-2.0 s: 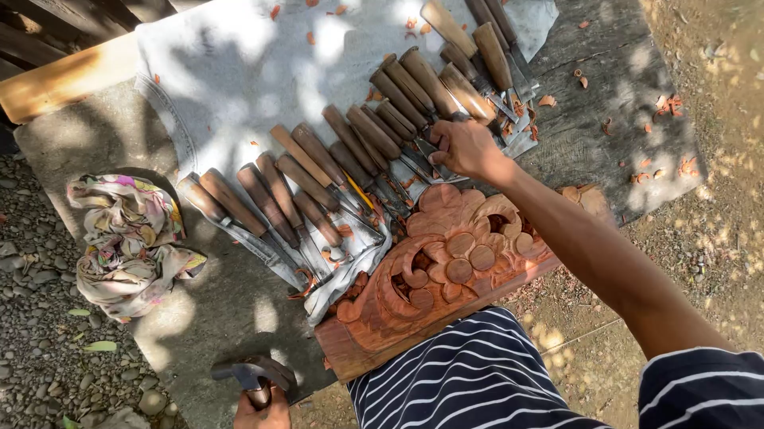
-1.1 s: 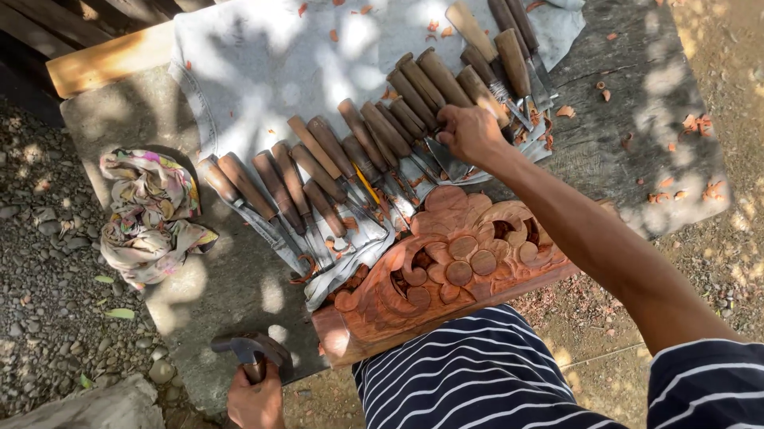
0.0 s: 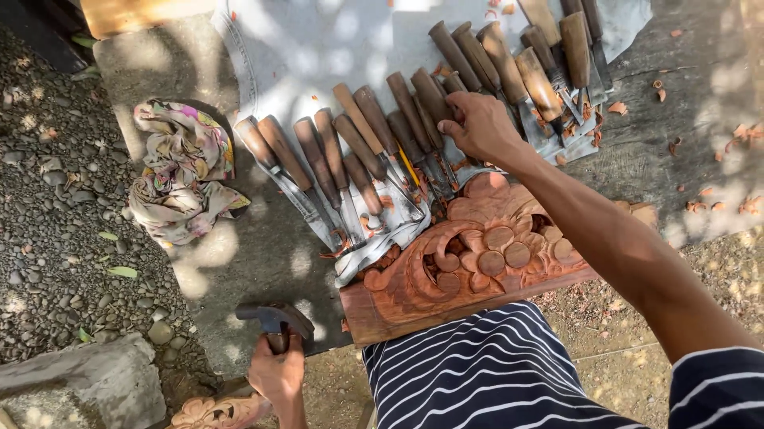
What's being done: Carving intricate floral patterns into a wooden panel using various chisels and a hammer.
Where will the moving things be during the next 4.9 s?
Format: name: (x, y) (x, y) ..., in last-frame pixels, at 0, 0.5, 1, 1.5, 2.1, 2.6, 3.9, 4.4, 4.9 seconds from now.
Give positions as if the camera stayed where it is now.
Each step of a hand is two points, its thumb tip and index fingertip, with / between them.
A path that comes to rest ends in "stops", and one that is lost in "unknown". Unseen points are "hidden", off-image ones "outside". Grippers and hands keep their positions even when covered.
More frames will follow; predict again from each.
claw hammer: (275, 321) (271, 324) (258, 322) (230, 328) (314, 294) (319, 298) (340, 388) (368, 366) (395, 354)
chisel with dark brown wooden handle: (433, 98) (440, 85) (448, 104) (398, 341) (412, 308) (410, 310) (417, 314) stops
left hand: (292, 331)/(283, 335) (289, 334)/(282, 344) (275, 334)/(272, 345) (255, 329)/(243, 340) (343, 304)/(324, 311) (349, 311)/(328, 316) (366, 363)/(360, 384) (382, 350)/(371, 373) (406, 356)/(397, 363)
right hand: (440, 128)/(451, 104) (420, 115)/(434, 87) (440, 129)/(434, 94) (431, 357)/(393, 334) (422, 323)/(425, 313) (423, 325)/(426, 315) (440, 324)/(436, 311) (441, 321)/(436, 312) (434, 319)/(429, 311)

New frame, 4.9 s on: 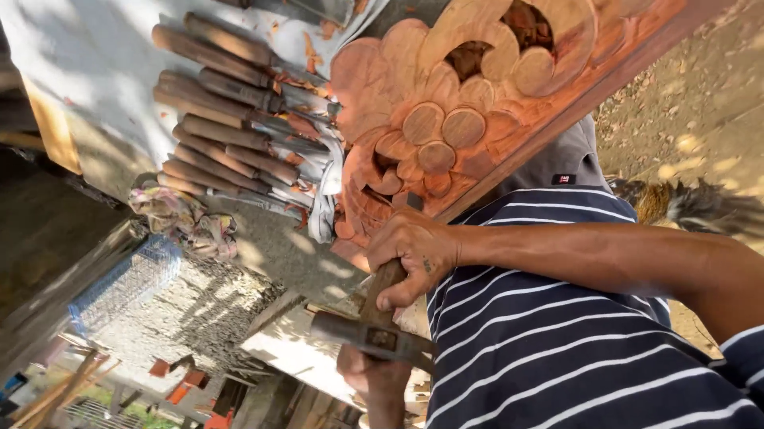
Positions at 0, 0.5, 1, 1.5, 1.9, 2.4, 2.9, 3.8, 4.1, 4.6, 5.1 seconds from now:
claw hammer: (375, 340) (319, 350) (293, 383) (358, 416) (397, 328) (328, 355) (331, 310) (333, 293) (326, 301) (322, 305) (315, 330)
chisel with dark brown wooden handle: (387, 284) (405, 279) (401, 295) (415, 297) (532, 233) (425, 112) (155, 121) (164, 124) (164, 124) hidden hidden
gouge with flared olive-brown wooden handle: hidden hidden hidden hidden hidden hidden outside outside (197, 37) (415, 260) (374, 275)
left hand: (392, 329)/(378, 348) (352, 342)/(350, 336) (356, 353)/(349, 367) (433, 342)/(410, 346) (418, 340)/(404, 335) (347, 351)/(356, 363) (349, 312)/(349, 312) (351, 292)/(354, 303) (342, 303)/(348, 310) (338, 306)/(346, 313) (336, 330)/(338, 334)
right hand: (385, 302)/(397, 273) (403, 316)/(402, 272) (395, 328)/(422, 283) (399, 307)/(421, 287) (534, 228)/(491, 226) (426, 176)/(445, 152) (178, 179)/(122, 124) outside (246, 70)/(244, 51) (416, 255)/(415, 242) (387, 278)/(380, 262)

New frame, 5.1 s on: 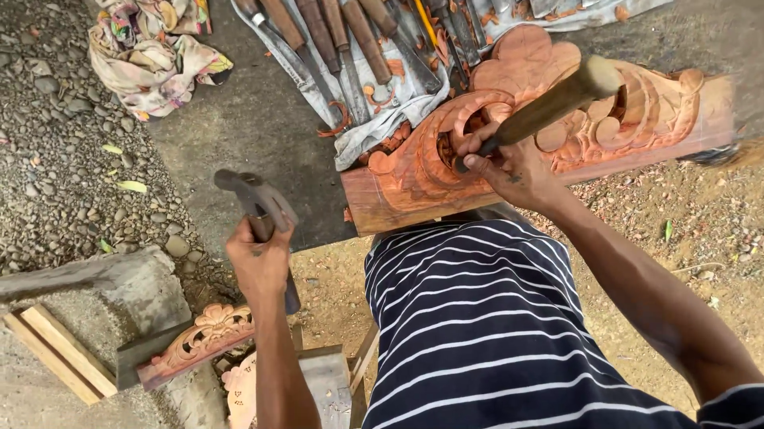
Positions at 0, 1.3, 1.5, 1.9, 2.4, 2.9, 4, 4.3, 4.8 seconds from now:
claw hammer: (258, 203) (556, 116) (722, 81) (682, 29) (506, 94) (521, 81) (465, 146) (477, 147) (477, 149)
gouge with flared olive-brown wooden handle: (540, 113) (506, 114) (491, 109) (464, 101) (438, 92) (462, 147) (465, 152) (451, 183) (441, 249)
left hand: (286, 218)/(280, 226) (475, 161)/(580, 104) (494, 160)/(586, 97) (475, 156)/(539, 70) (452, 173)/(520, 61) (446, 163)/(498, 39) (424, 218)/(445, 120) (431, 208)/(473, 136) (462, 210)/(458, 132)
right hand: (470, 158)/(473, 145) (447, 189)/(431, 141) (434, 168)/(435, 106) (453, 178)/(438, 153) (440, 172)/(428, 151) (453, 191)/(447, 176) (464, 193)/(456, 186) (461, 201)/(447, 190) (453, 189)/(443, 176)

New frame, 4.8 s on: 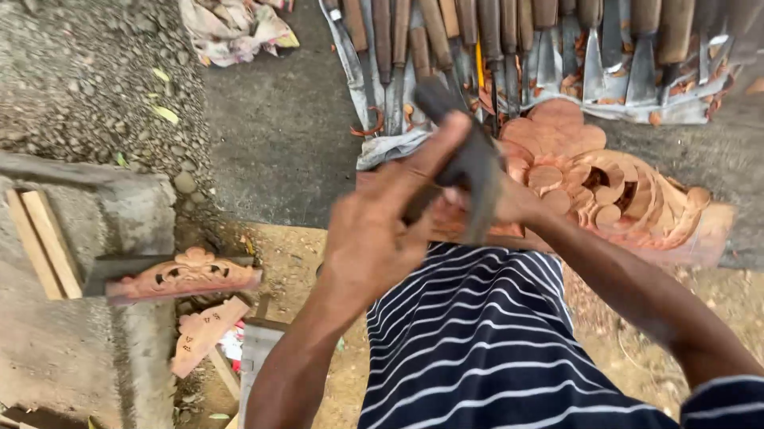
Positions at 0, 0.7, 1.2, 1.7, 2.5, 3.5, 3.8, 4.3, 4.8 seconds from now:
claw hammer: (466, 155) outside outside (385, 404) outside (350, 396) outside outside outside
gouge with flared olive-brown wooden handle: (417, 255) (372, 361) (372, 342) (375, 335) (407, 360) (357, 328) (362, 322) (361, 338) (359, 329)
left hand: (439, 211)/(449, 132) (325, 400)/(303, 405) (353, 425)/outside (382, 401)/(376, 412) (372, 399)/(367, 418) (371, 395)/(366, 405) (347, 401)/(340, 416) (354, 403)/(342, 416) (359, 405)/(337, 417)
right hand: (446, 196)/(441, 181) (388, 394)/(390, 349) (381, 367)/(389, 327) (386, 360)/(381, 328) (421, 394)/(398, 338) (368, 349)/(363, 317) (373, 345)/(364, 312) (369, 363)/(365, 327) (364, 354)/(366, 319)

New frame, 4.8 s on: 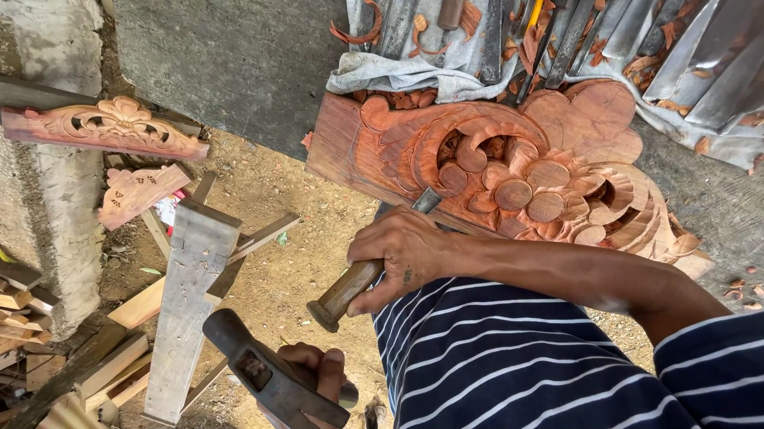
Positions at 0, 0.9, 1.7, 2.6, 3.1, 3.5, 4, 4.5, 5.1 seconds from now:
claw hammer: (265, 372) (234, 409) (339, 348) (363, 360) (360, 359) (301, 349) (333, 352) (284, 343) (276, 239)
gouge with flared olive-brown wooden handle: (353, 284) (353, 280) (362, 286) (378, 296) (376, 295) (350, 275) (365, 289) (452, 315) (551, 143)
left hand: (337, 353)/(312, 362) (326, 359)/(314, 371) (374, 353)/(364, 345) (363, 349)/(358, 358) (359, 352)/(351, 363) (350, 349)/(340, 351) (369, 355)/(362, 347) (344, 334)/(333, 341) (314, 282)/(312, 279)
right hand: (357, 314)/(363, 271) (361, 307)/(360, 263) (368, 310)/(380, 270) (388, 325)/(391, 281) (385, 329)/(394, 285) (353, 306)/(372, 273) (378, 318)/(373, 267) (445, 345)/(470, 291) (464, 186)/(465, 173)

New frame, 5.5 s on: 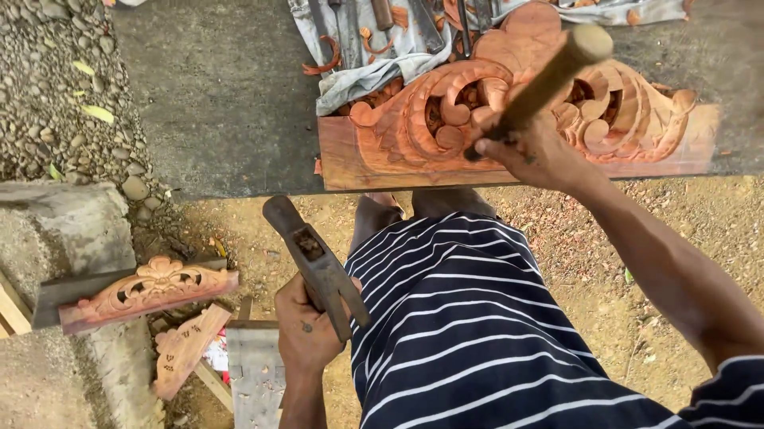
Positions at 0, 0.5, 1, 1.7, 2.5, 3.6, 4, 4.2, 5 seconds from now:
claw hammer: (316, 262) (335, 227) (387, 190) (384, 32) (434, 105) (452, 63) outside outside (333, 258)
gouge with flared olive-brown wooden handle: (535, 95) (465, 66) (462, 67) (450, 81) (506, 105) (569, 65) (527, 65) (504, 65) (397, 67)
left hand: (351, 287)/(347, 285) (376, 261)/(348, 262) (408, 231)/(386, 225) (419, 114)/(384, 69) (374, 193)/(376, 142) (380, 154)/(370, 107) (459, 109)/outside (485, 101)/(469, 2) (361, 275)/(349, 274)
right hand: (477, 144)/(472, 138) (439, 124)/(443, 123) (440, 127)/(441, 122) (453, 154)/(439, 137) (446, 139)/(442, 113) (475, 112)/(473, 106) (456, 129)/(460, 93) (452, 127)/(458, 89) (410, 110)/(399, 91)

